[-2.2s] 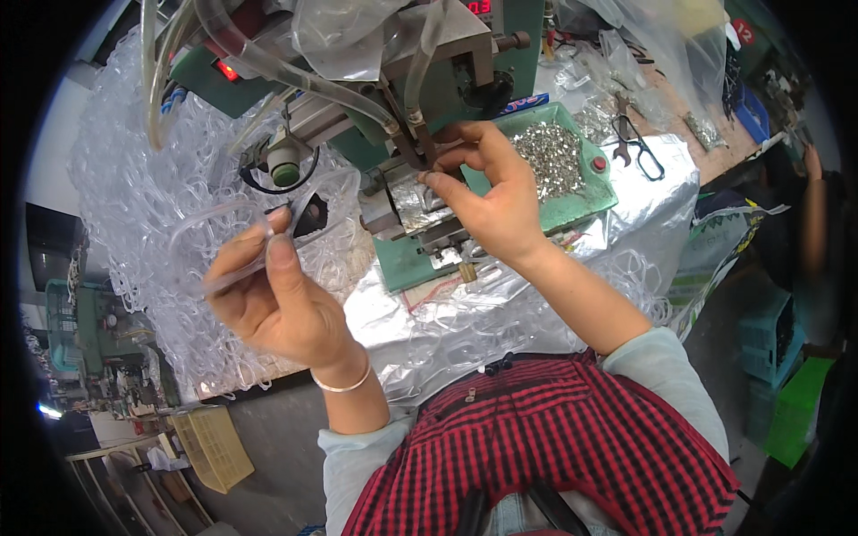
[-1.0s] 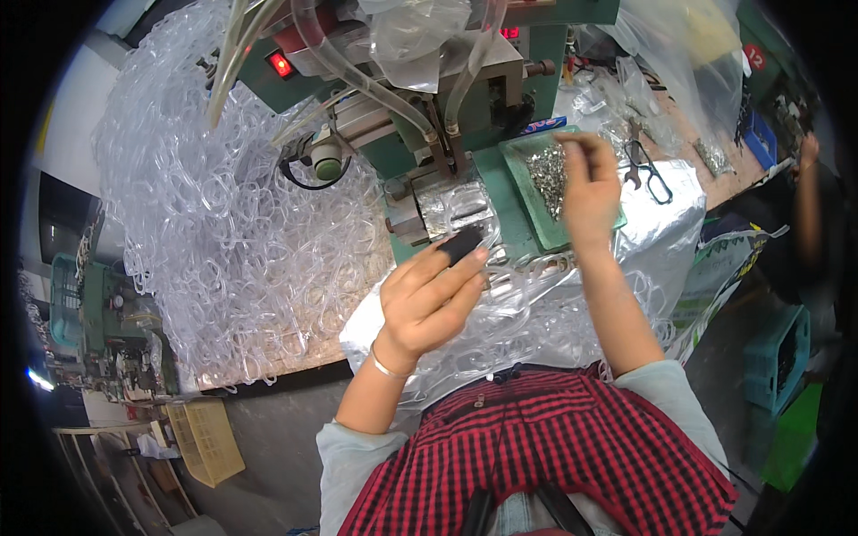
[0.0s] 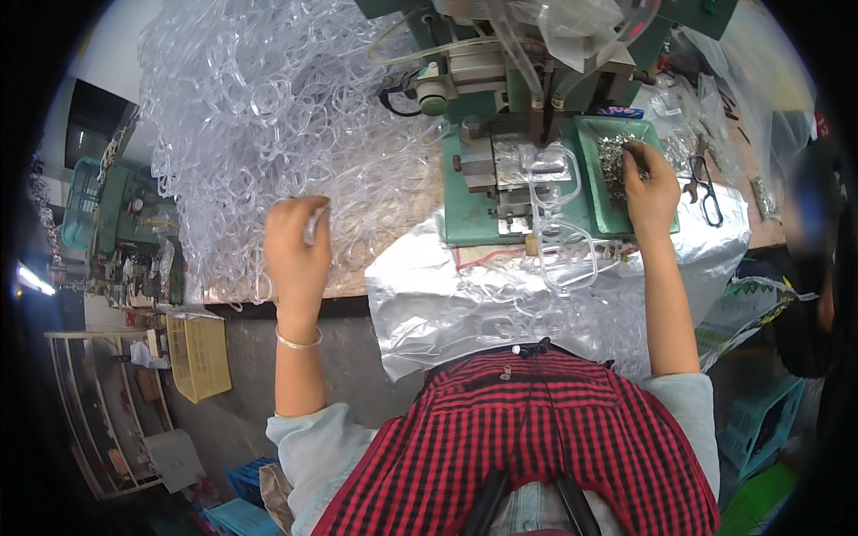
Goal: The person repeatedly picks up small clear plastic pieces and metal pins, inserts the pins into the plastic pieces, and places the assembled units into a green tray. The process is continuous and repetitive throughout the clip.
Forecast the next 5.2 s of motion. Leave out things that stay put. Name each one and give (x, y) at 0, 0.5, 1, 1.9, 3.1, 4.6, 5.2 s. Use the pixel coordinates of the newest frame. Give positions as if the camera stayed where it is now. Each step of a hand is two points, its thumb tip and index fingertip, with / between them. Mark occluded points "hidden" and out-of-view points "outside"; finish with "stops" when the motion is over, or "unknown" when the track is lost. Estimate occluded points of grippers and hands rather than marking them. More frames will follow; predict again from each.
clear plastic eyeglass frame: hidden (361, 195) (388, 115) (510, 186) (558, 214) hidden hidden
clear plastic eyeglass frame: hidden hidden hidden hidden hidden (401, 92) (517, 209)
left hand: (316, 217)/(318, 205) (365, 204)/(354, 193) (382, 117)/(383, 92) (485, 186)/(508, 180) (458, 248)/(452, 232) (369, 103)/(353, 86) (483, 243)/(485, 242)
right hand: (630, 155)/(631, 148) (623, 187)/(620, 174) (552, 142)/(573, 97) (582, 167)/(587, 115) (633, 175)/(641, 166) (544, 166)/(565, 107) (564, 179)/(573, 169)

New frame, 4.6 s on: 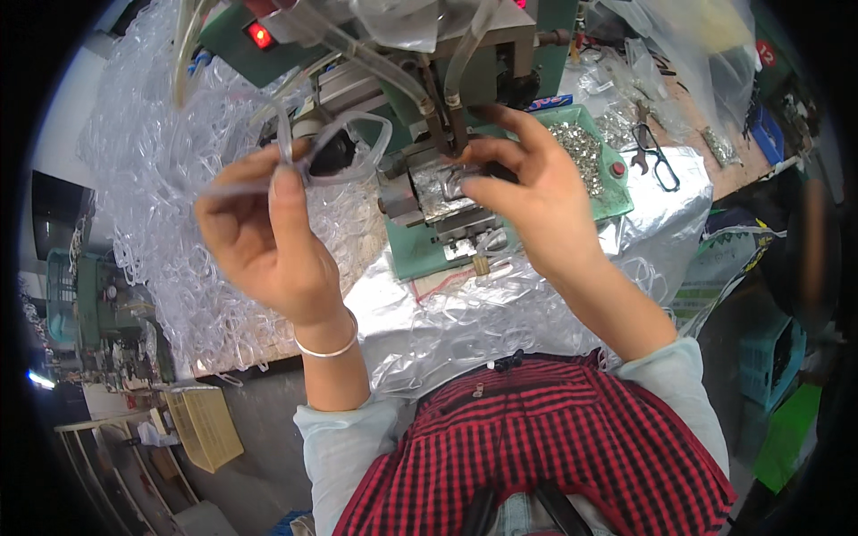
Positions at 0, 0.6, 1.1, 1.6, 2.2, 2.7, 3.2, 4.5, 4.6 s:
clear plastic eyeglass frame: (292, 163) (434, 247) (493, 224) (488, 239) (488, 239) (488, 239) hidden hidden hidden
left hand: (270, 179)/(251, 167) (418, 281)/(416, 283) (485, 261)/(491, 248) (219, 332)/(218, 344) (216, 331)/(208, 346) (192, 331)/(184, 332) (460, 223)/(496, 245) (260, 321)/(253, 315) (254, 319)/(247, 314)
right hand: (464, 188)/(478, 118) (491, 194)/(498, 181) (598, 143)/(594, 130) (574, 141)/(571, 130) (560, 162)/(558, 146) (465, 158)/(473, 109) (561, 165)/(566, 150) (587, 159)/(583, 148) (589, 161)/(586, 148)

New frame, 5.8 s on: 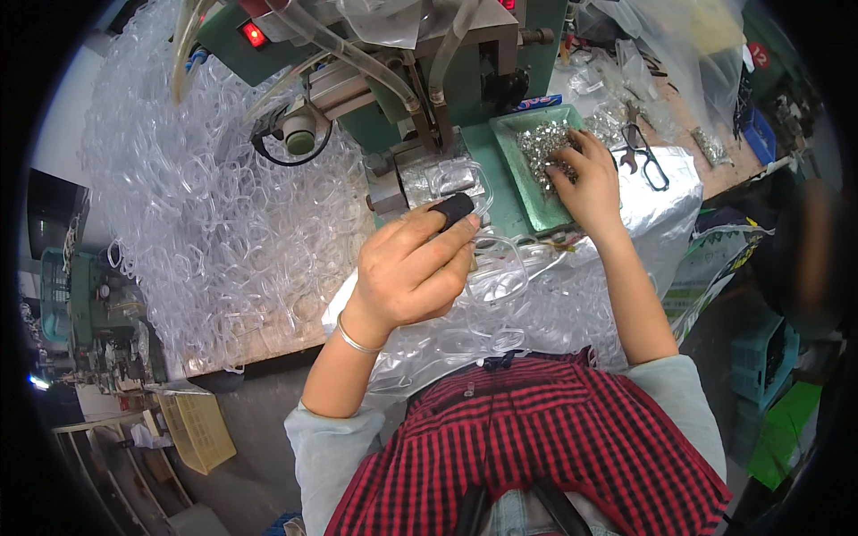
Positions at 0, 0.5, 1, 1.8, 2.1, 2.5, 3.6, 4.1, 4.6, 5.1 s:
clear plastic eyeglass frame: hidden hidden hidden (275, 184) (421, 236) (464, 225) (474, 241) (474, 241) hidden hidden
clear plastic eyeglass frame: hidden hidden hidden hidden hidden hidden hidden (272, 231) (445, 236) (478, 229)
left hand: (462, 249)/(463, 249) (430, 350)/(410, 333) (544, 347)/(535, 326) (269, 183)/(277, 153) (391, 236)/(435, 222) (456, 214)/(487, 226) (260, 273)/(255, 265) (268, 230)/(262, 220) (425, 249)/(431, 241) (468, 263)/(470, 257)
right hand: (555, 167)/(559, 154) (570, 152)/(570, 141) (564, 142)/(562, 130) (450, 159)/(456, 115) (505, 180)/(498, 136) (556, 164)/(560, 155) (561, 174)/(559, 161) (459, 161)/(465, 113) (531, 165)/(527, 143) (551, 154)/(553, 142)

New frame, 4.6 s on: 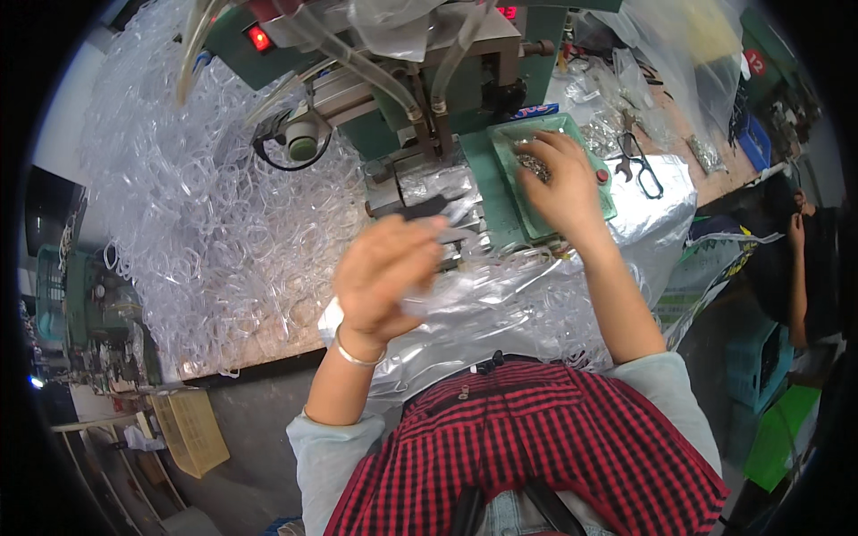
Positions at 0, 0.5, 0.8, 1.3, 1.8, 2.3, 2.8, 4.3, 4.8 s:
clear plastic eyeglass frame: (442, 244) (474, 237) (467, 245) (467, 245) (467, 245) hidden hidden hidden hidden
clear plastic eyeglass frame: hidden hidden hidden hidden hidden (375, 246) (488, 232) (472, 246) hidden
clear plastic eyeglass frame: hidden hidden hidden hidden hidden hidden hidden (259, 236) (467, 234)
left hand: (422, 257)/(428, 248) (464, 270)/(466, 264) (189, 270)/(170, 264) (146, 174)/(151, 178) (140, 162)/(128, 165) (364, 267)/(359, 262) (483, 259)/(476, 253) (259, 238)/(244, 232) (447, 263)/(450, 253)
right hand: (526, 173)/(523, 151) (546, 162)/(548, 151) (561, 158)/(560, 146) (563, 167)/(562, 154) (461, 166)/(467, 119) (523, 178)/(519, 149) (568, 156)/(568, 140) (454, 168)/(465, 116) (537, 175)/(542, 154)

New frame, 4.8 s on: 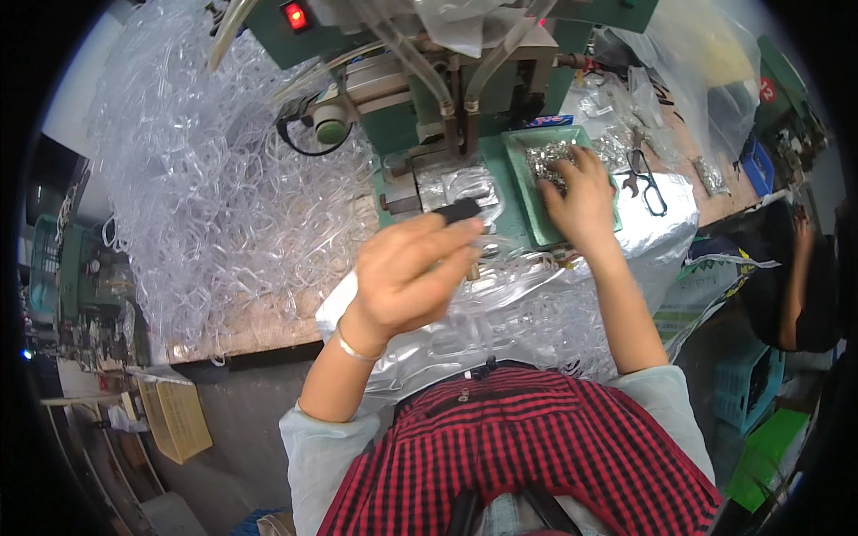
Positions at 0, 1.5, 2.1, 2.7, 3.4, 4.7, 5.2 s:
clear plastic eyeglass frame: (480, 234) (496, 242) hidden hidden hidden hidden hidden
clear plastic eyeglass frame: hidden hidden (230, 259) (482, 225) (534, 211) hidden hidden
left hand: (460, 261)/(466, 251) (192, 196)/(197, 200) (254, 253)/(260, 241) (537, 280)/(521, 283) (259, 295)/(230, 294) (258, 170)/(255, 150) (380, 319)/(377, 312)
right hand: (549, 183)/(555, 163) (505, 164)/(510, 136) (478, 177)/(479, 126) (558, 179)/(564, 172) (581, 170)/(581, 159) (467, 163)/(470, 122) (585, 217)/(592, 201)

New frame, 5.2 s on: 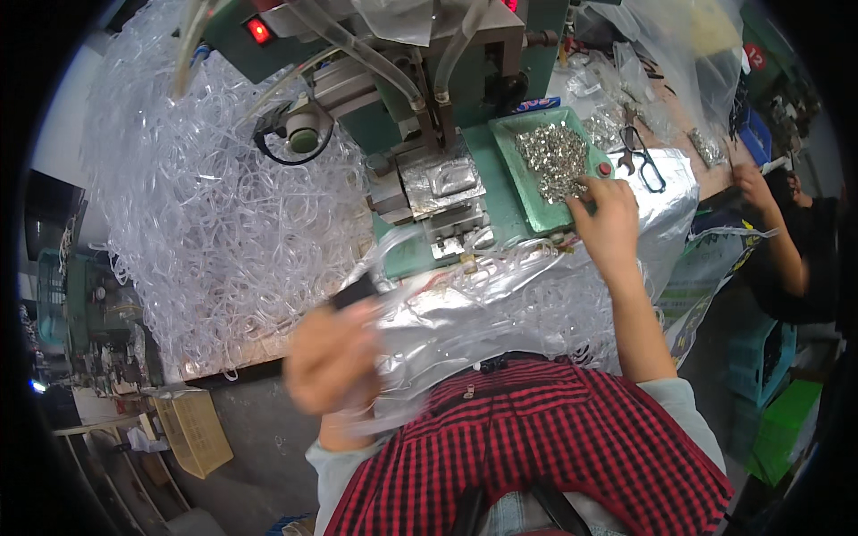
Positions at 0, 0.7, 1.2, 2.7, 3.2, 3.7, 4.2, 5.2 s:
clear plastic eyeglass frame: (389, 322) (498, 221) (498, 222) hidden hidden hidden hidden hidden
clear plastic eyeglass frame: hidden hidden hidden hidden hidden hidden (272, 244) (471, 223)
left hand: (370, 328)/(366, 321) (463, 284)/(464, 269) (286, 216)/(280, 194) (450, 223)/(479, 236) (359, 289)/(363, 287) (286, 222)/(272, 232) (264, 237)/(264, 231) (464, 257)/(463, 256)
right hand: (578, 199)/(583, 181) (547, 142)/(545, 129) (546, 147)/(544, 136) (548, 168)/(552, 157) (543, 154)/(539, 142) (558, 163)/(553, 152) (462, 160)/(472, 101) (555, 165)/(556, 153)

